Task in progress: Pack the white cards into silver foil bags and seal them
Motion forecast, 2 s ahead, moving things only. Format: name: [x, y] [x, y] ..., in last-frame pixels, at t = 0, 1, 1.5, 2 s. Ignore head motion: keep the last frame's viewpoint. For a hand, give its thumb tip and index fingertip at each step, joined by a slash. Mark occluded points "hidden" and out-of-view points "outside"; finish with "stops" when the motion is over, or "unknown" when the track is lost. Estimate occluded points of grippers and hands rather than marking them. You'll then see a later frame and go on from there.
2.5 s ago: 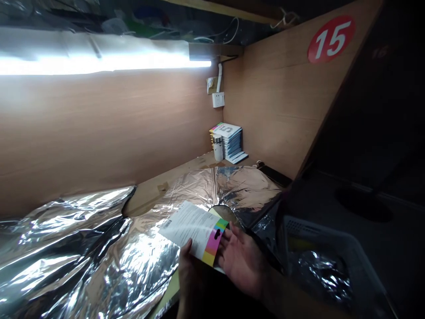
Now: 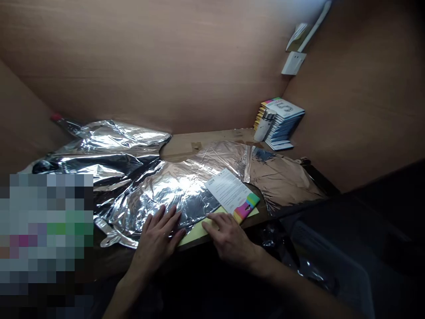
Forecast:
right hand: [218, 234]/[202, 223] [205, 234]/[205, 237] [250, 198]/[250, 202] [251, 193]/[250, 193]

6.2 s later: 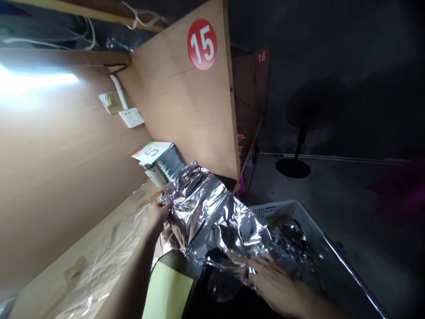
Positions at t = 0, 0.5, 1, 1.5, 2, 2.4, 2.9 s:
silver foil balloon: [206, 217] [191, 228] [135, 230] [95, 299] outside outside outside
left hand: [175, 198]/[173, 208] [196, 213]/[189, 202] [146, 224]/[158, 218] [139, 254]/[130, 247] outside outside unknown
right hand: [263, 292]/[247, 285] [214, 211]/[208, 210] [156, 202]/[149, 192] [137, 241]/[141, 224] [86, 296]/[79, 293] outside unknown

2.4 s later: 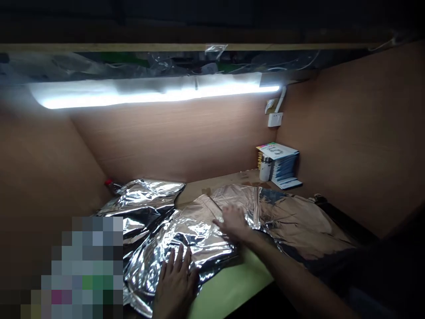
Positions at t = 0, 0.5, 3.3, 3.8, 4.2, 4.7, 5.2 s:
silver foil balloon: [186, 241] [179, 246] [246, 265] [269, 239] [270, 225] [271, 235] [267, 228]
left hand: [195, 272]/[190, 252] [145, 246]/[142, 226] [212, 279]/[209, 261] [239, 249]/[238, 236] [254, 221]/[244, 225] [251, 255]/[265, 243] [251, 234]/[252, 233]

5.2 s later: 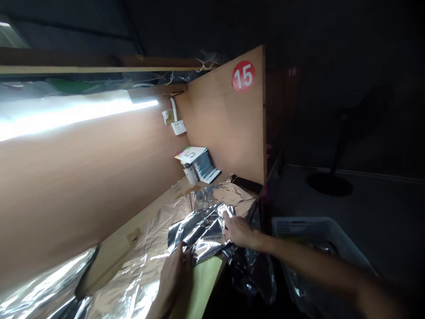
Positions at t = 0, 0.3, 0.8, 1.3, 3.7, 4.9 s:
silver foil balloon: [203, 232] [202, 236] [205, 231] [212, 225] outside outside
left hand: [190, 251]/[193, 247] [200, 276]/[204, 253] [185, 229]/[181, 243] [211, 222]/[206, 222] unknown
right hand: [224, 229]/[221, 221] [237, 261]/[217, 248] [223, 215]/[227, 222] [223, 207]/[225, 212] outside outside

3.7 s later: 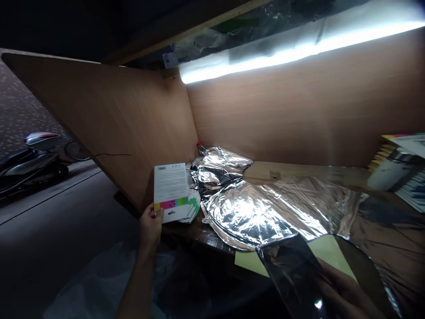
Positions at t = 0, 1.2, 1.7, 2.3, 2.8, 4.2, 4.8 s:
silver foil balloon: [296, 279] outside outside outside [360, 297] hidden hidden
white card sleeve with colourful stripe: [171, 191] [318, 253] [321, 256] [309, 232] [309, 218] [294, 241] [298, 231]
left hand: [167, 208]/[164, 203] [301, 259]/[303, 265] [324, 297]/[318, 283] [296, 235]/[320, 240] [306, 232]/[336, 234] [312, 234]/[302, 211] [288, 259]/[285, 260]
right hand: [311, 267]/[296, 263] outside outside [375, 303]/[376, 313] [378, 280]/[373, 270] [310, 291]/[303, 259] [312, 285]/[310, 266]

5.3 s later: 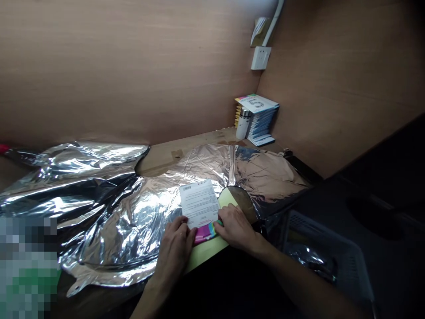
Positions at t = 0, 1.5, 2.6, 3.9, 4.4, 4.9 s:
white card sleeve with colourful stripe: [201, 211] [190, 213] [193, 207] [186, 204] [228, 146] [262, 100]
left hand: [195, 228]/[191, 239] [153, 258]/[156, 238] [153, 255]/[156, 237] [177, 218]/[173, 203] unknown
right hand: [216, 222]/[220, 224] [188, 258]/[174, 260] [197, 212]/[199, 216] [230, 196]/[227, 197] [249, 184]/[236, 208] [286, 88]/[280, 93]

